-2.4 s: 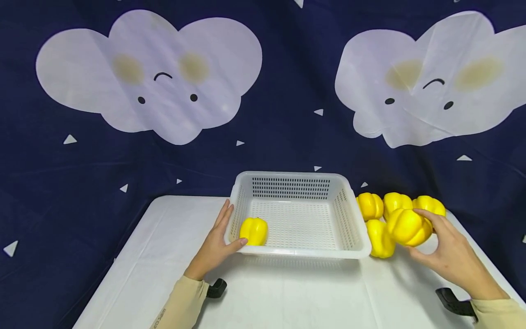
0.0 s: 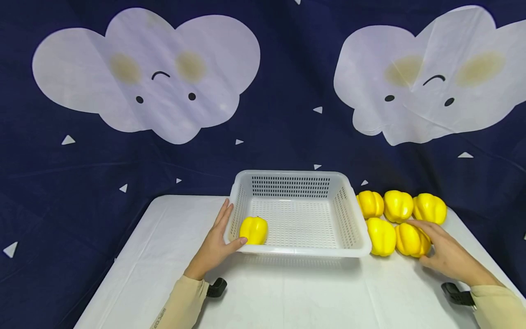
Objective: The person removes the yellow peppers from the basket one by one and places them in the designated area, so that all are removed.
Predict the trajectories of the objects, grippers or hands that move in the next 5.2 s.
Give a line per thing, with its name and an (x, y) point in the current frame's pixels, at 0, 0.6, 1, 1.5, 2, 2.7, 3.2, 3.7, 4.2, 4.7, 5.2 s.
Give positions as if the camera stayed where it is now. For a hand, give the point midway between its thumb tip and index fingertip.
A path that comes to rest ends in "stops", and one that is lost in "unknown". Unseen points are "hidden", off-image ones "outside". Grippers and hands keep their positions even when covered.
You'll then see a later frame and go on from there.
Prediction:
right hand: (415, 241) (415, 239) (417, 236) (397, 225) (366, 217) (325, 201) (299, 193) (278, 194) (260, 205) (252, 221) (248, 228)

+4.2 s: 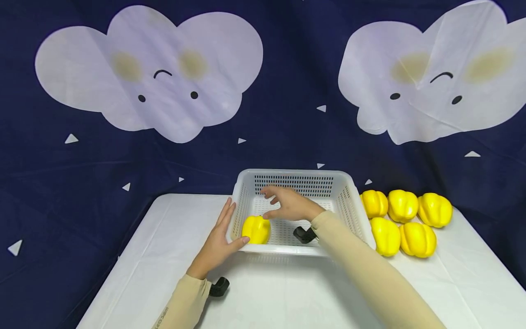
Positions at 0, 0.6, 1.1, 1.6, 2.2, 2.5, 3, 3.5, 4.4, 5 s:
yellow bell pepper: (256, 230) (256, 230) (256, 230) (255, 229) (254, 228) (255, 228) (254, 227) (256, 222) (268, 208) (277, 207)
right hand: (263, 205) (254, 220) (250, 227) (252, 229) (251, 230) (252, 230) (251, 228) (254, 222) (266, 207) (276, 206)

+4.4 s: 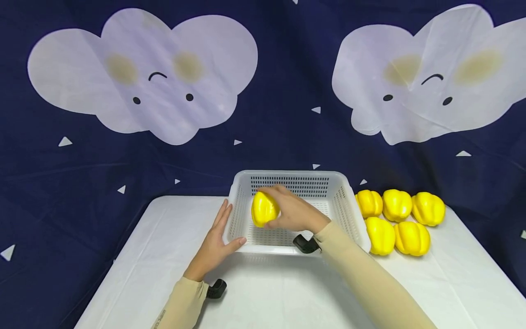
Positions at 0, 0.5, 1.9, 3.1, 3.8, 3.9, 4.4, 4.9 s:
yellow bell pepper: (265, 209) (274, 208) (315, 218) (357, 233) (388, 237) (393, 237) (409, 238) (422, 236)
right hand: (263, 208) (273, 206) (316, 218) (362, 234) (395, 239) (399, 239) (415, 239) (430, 238)

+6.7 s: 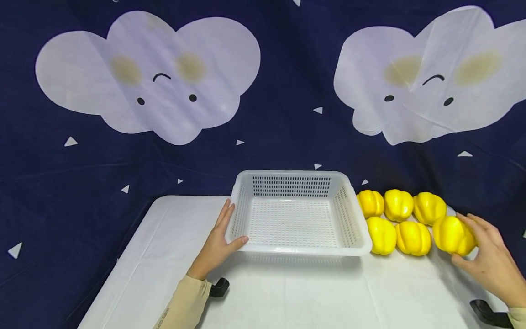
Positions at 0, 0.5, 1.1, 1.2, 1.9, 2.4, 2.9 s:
right hand: (460, 236) (456, 239) (452, 241) stops

